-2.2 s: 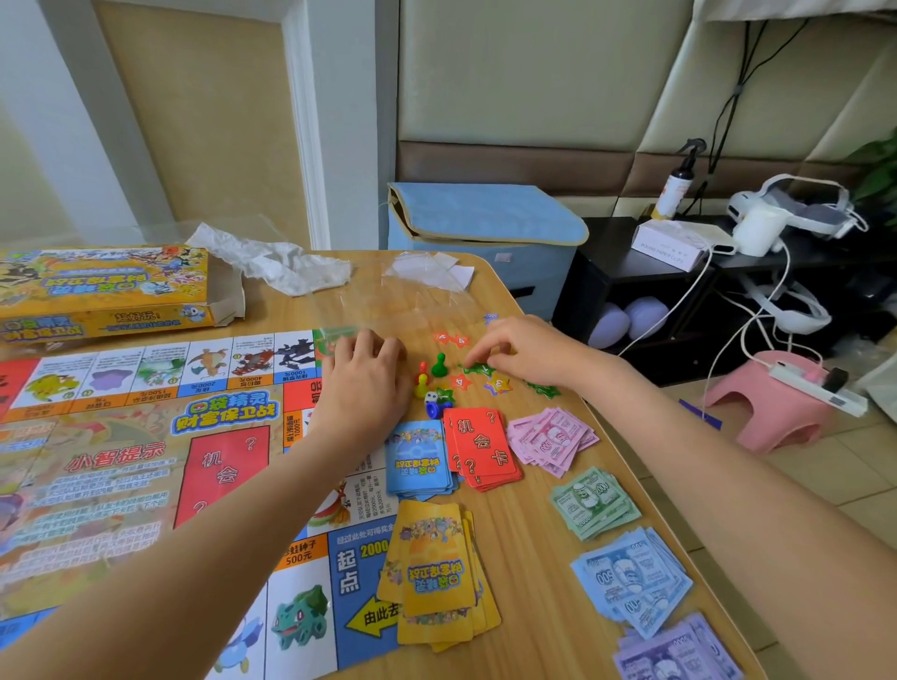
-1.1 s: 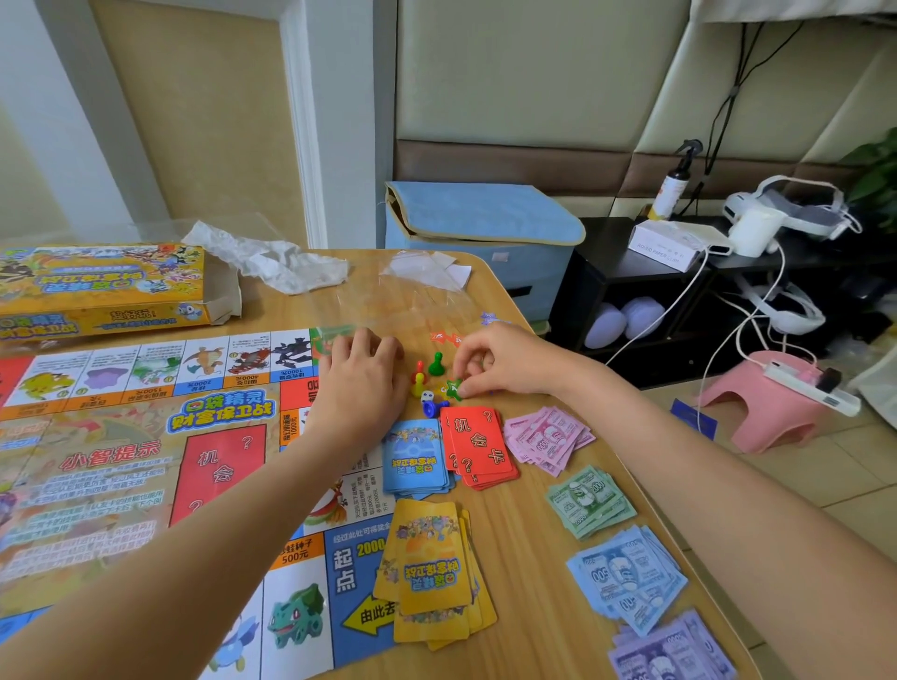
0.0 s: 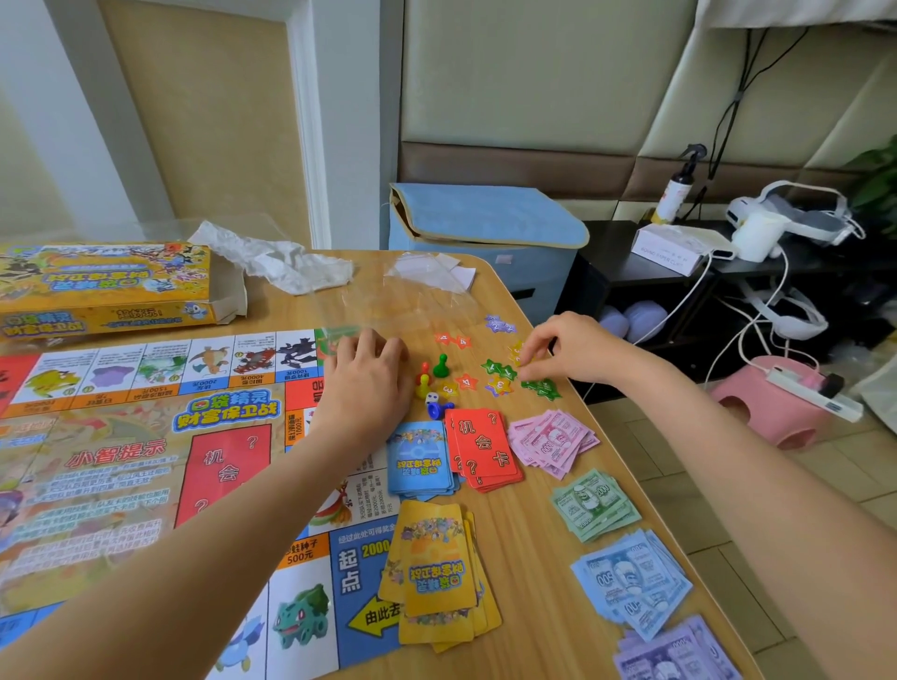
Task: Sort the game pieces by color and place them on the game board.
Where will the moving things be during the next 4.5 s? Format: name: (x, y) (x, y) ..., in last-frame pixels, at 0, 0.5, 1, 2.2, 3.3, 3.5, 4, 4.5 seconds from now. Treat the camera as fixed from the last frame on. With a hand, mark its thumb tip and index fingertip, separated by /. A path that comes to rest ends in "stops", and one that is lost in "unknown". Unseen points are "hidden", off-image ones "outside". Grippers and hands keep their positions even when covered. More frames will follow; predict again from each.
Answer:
green star token: (498, 369) (498, 369) (498, 369) (498, 369) (490, 369) (485, 365) stops
purple star token: hidden hidden (519, 327) (511, 343) hidden hidden hidden hidden
right hand: (513, 376)/(517, 364) (505, 379)/(500, 368) (516, 327)/(520, 324) (501, 337)/(502, 336) (490, 375)/(481, 364) (485, 369)/(478, 361) stops

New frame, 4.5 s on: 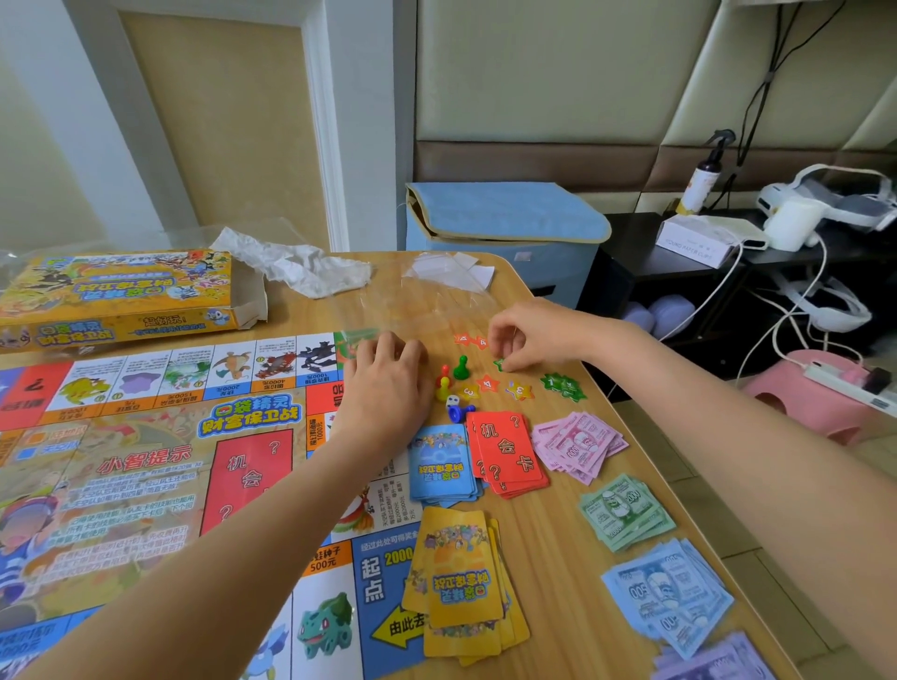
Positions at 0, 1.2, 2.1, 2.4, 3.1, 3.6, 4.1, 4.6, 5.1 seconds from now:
green star token: (500, 363) hidden hidden hidden (504, 303) hidden hidden hidden hidden
right hand: (501, 367)/(495, 361) (473, 307)/(508, 295) (520, 292)/(537, 297) (529, 291)/(538, 291) (517, 295)/(498, 295) (484, 310)/(473, 303) (473, 321)/(468, 304) (506, 303)/(497, 296) (492, 351)/(473, 352)

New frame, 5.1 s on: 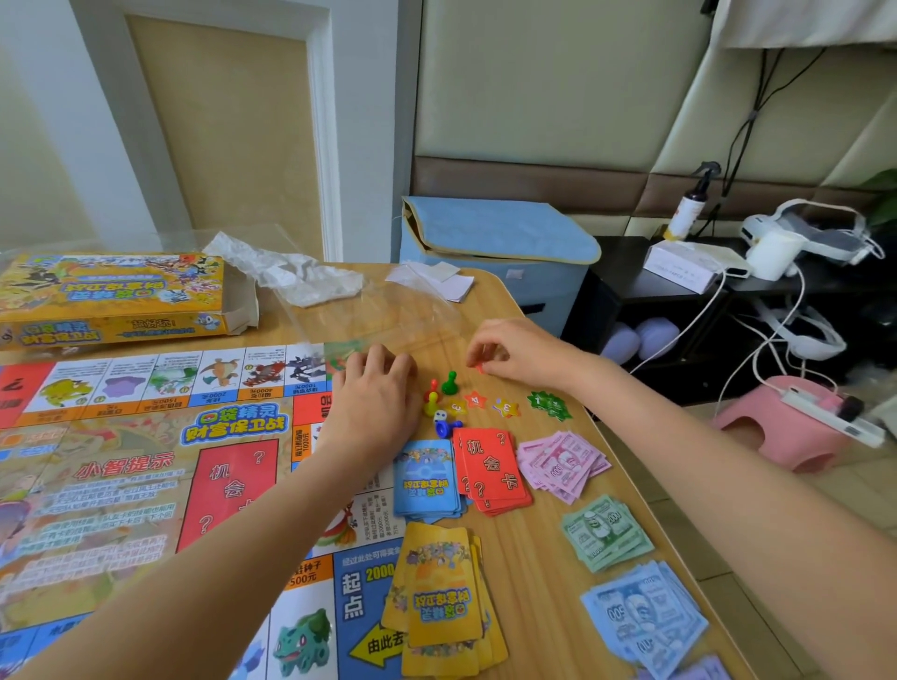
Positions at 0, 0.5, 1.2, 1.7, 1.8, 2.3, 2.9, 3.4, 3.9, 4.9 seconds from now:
yellow star token: (506, 408) (506, 408) (501, 401) (521, 339) (523, 357) hidden hidden hidden hidden hidden
red star token: hidden hidden hidden (502, 399) (502, 399) (501, 401) (503, 399) (491, 348) hidden hidden
purple star token: hidden hidden hidden hidden hidden hidden hidden (504, 406) (503, 404) (523, 316)
left hand: (422, 373)/(408, 361) (421, 375)/(407, 364) (421, 374)/(407, 362) (419, 375)/(407, 362) (418, 373)/(406, 362) (415, 373)/(408, 359) (402, 359)/(394, 360) (473, 334)/(479, 349) (466, 354)/(464, 373) (459, 333)/(471, 340)
right hand: (481, 367)/(462, 367) (474, 377)/(475, 376) (498, 404)/(491, 392) (526, 341)/(520, 337) (527, 356)/(522, 353) (500, 409)/(493, 397) (501, 411)/(497, 401) (491, 348)/(492, 344) (505, 408)/(497, 392) (521, 322)/(523, 317)

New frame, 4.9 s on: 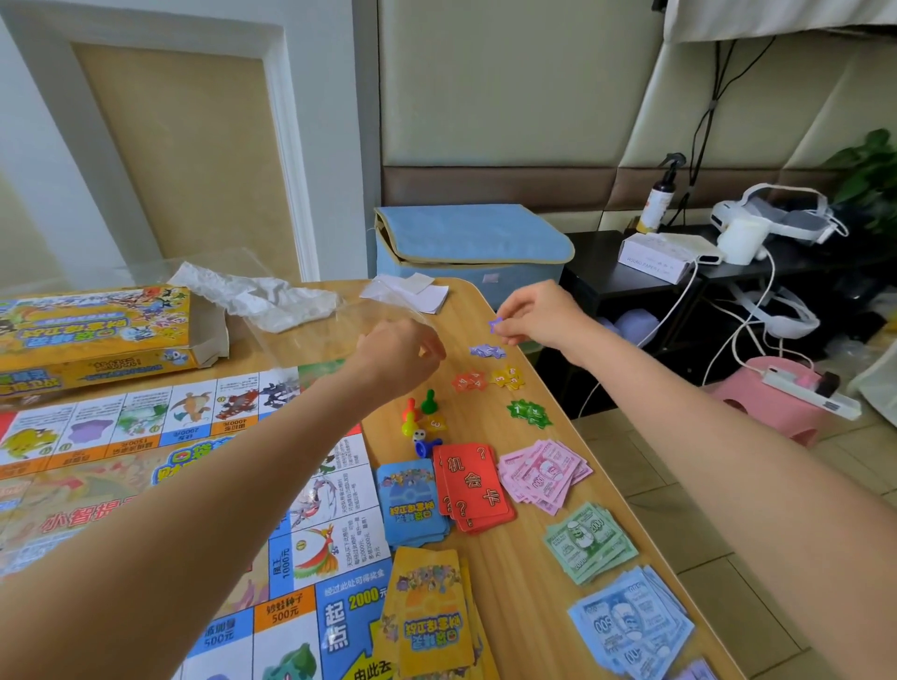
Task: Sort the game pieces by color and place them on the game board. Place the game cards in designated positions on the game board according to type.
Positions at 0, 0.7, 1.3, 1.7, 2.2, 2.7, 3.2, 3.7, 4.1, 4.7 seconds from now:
red card deck: (472, 485) (472, 485) (472, 485) (472, 485) (472, 485) (472, 485) (472, 485) (470, 487) (470, 479) (343, 485)
purple star token: (496, 325) (491, 351) hidden hidden hidden hidden hidden hidden hidden hidden
left hand: (433, 348)/(446, 353) (437, 362)/(448, 373) (483, 375)/(493, 360) (477, 375)/(483, 365) (481, 347)/(488, 324) (456, 363)/(472, 343) (414, 368)/(437, 373) (404, 509)/(408, 455) (413, 523)/(410, 474) (326, 474)/(418, 418)
right hand: (494, 332)/(496, 326) (499, 327)/(495, 326) (466, 334)/(464, 331) (492, 385)/(490, 372) (493, 371)/(496, 366) (486, 359)/(476, 349) (465, 367)/(462, 363) (474, 528)/(430, 432) (466, 498)/(446, 444) (370, 453)/(322, 429)

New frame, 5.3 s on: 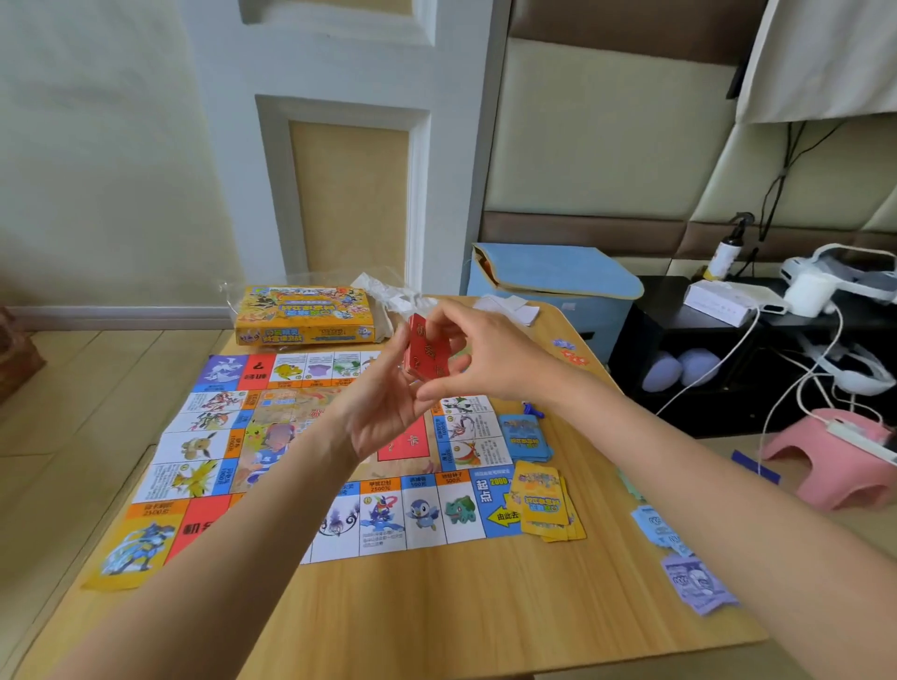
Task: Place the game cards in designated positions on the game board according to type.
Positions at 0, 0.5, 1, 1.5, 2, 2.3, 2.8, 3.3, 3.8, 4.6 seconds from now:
red card deck: (428, 351) (390, 390) (389, 432) (410, 425) stops
yellow card deck: (544, 499) (544, 499) (544, 499) (544, 499) (540, 498) (551, 517) (506, 425) (468, 344) (482, 357) (487, 369)
left hand: (424, 330)/(459, 332) (368, 384)/(370, 380) (375, 483)/(372, 406) (427, 468)/(428, 386) (495, 518)/(496, 443) (496, 520)/(496, 441) (526, 373)/(553, 404) (473, 354)/(488, 350) (474, 361)/(486, 353) (476, 370)/(490, 362)
right hand: (412, 396)/(431, 345) (397, 423)/(392, 388) (393, 456)/(388, 424) (468, 373)/(468, 364) (547, 534)/(532, 465) (560, 556)/(543, 478) (511, 431)/(495, 404) (541, 388)/(528, 382) (583, 384)/(547, 377) (509, 399)/(505, 388)

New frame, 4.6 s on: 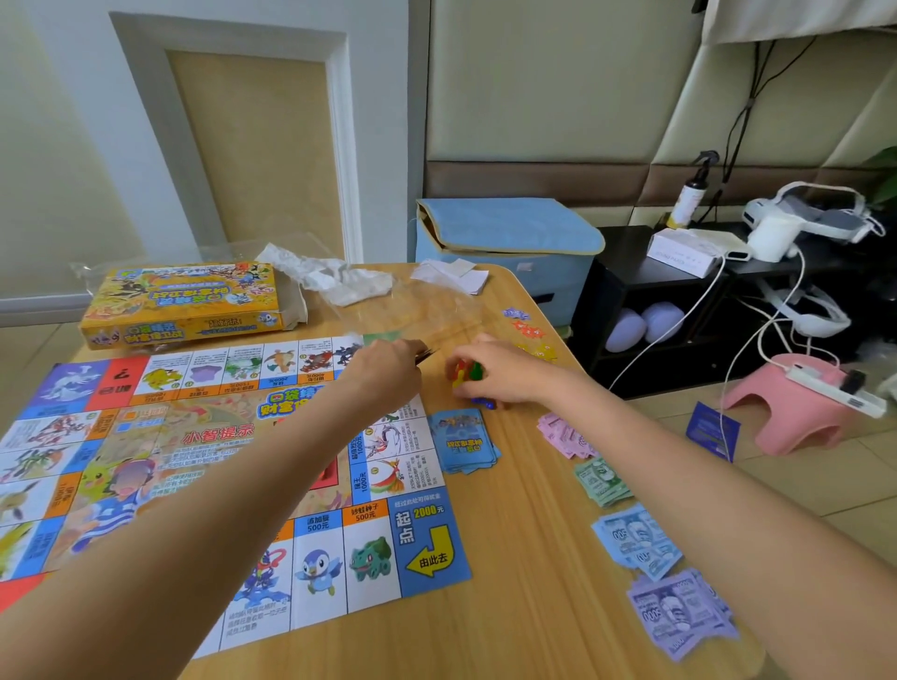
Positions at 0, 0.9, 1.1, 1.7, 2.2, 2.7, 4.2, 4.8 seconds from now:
yellow card deck: (421, 355) (432, 366) (426, 360) (431, 401) (430, 389) (422, 366) (269, 370) hidden
blue card deck: (462, 439) (462, 439) (462, 439) (489, 475) (523, 515) stops
green pawn: (475, 372) hidden hidden (499, 331) stops
yellow pawn: (460, 379) (479, 340) stops
red pawn: (458, 366) hidden hidden (486, 328) (486, 328) (486, 328) hidden hidden
blue pawn: (482, 402) (502, 355) (509, 361) (537, 383) (528, 396) (506, 320) (498, 343) (498, 343)
clear plastic bag: (411, 306) (411, 306) (411, 306) (411, 306) (411, 306) (411, 306) (398, 311) (363, 259)
left hand: (403, 359)/(424, 346) (414, 368)/(433, 354) (411, 362)/(431, 343) (405, 402)/(424, 389) (414, 388)/(434, 367) (419, 370)/(444, 359) (292, 336)/(305, 325) (241, 338)/(259, 324)
right hand: (447, 390)/(443, 376) (474, 321)/(470, 318) (463, 384)/(453, 354) (493, 508)/(463, 441) (516, 384)/(538, 393) (503, 327)/(506, 319) (418, 332)/(414, 338) (376, 268)/(368, 270)

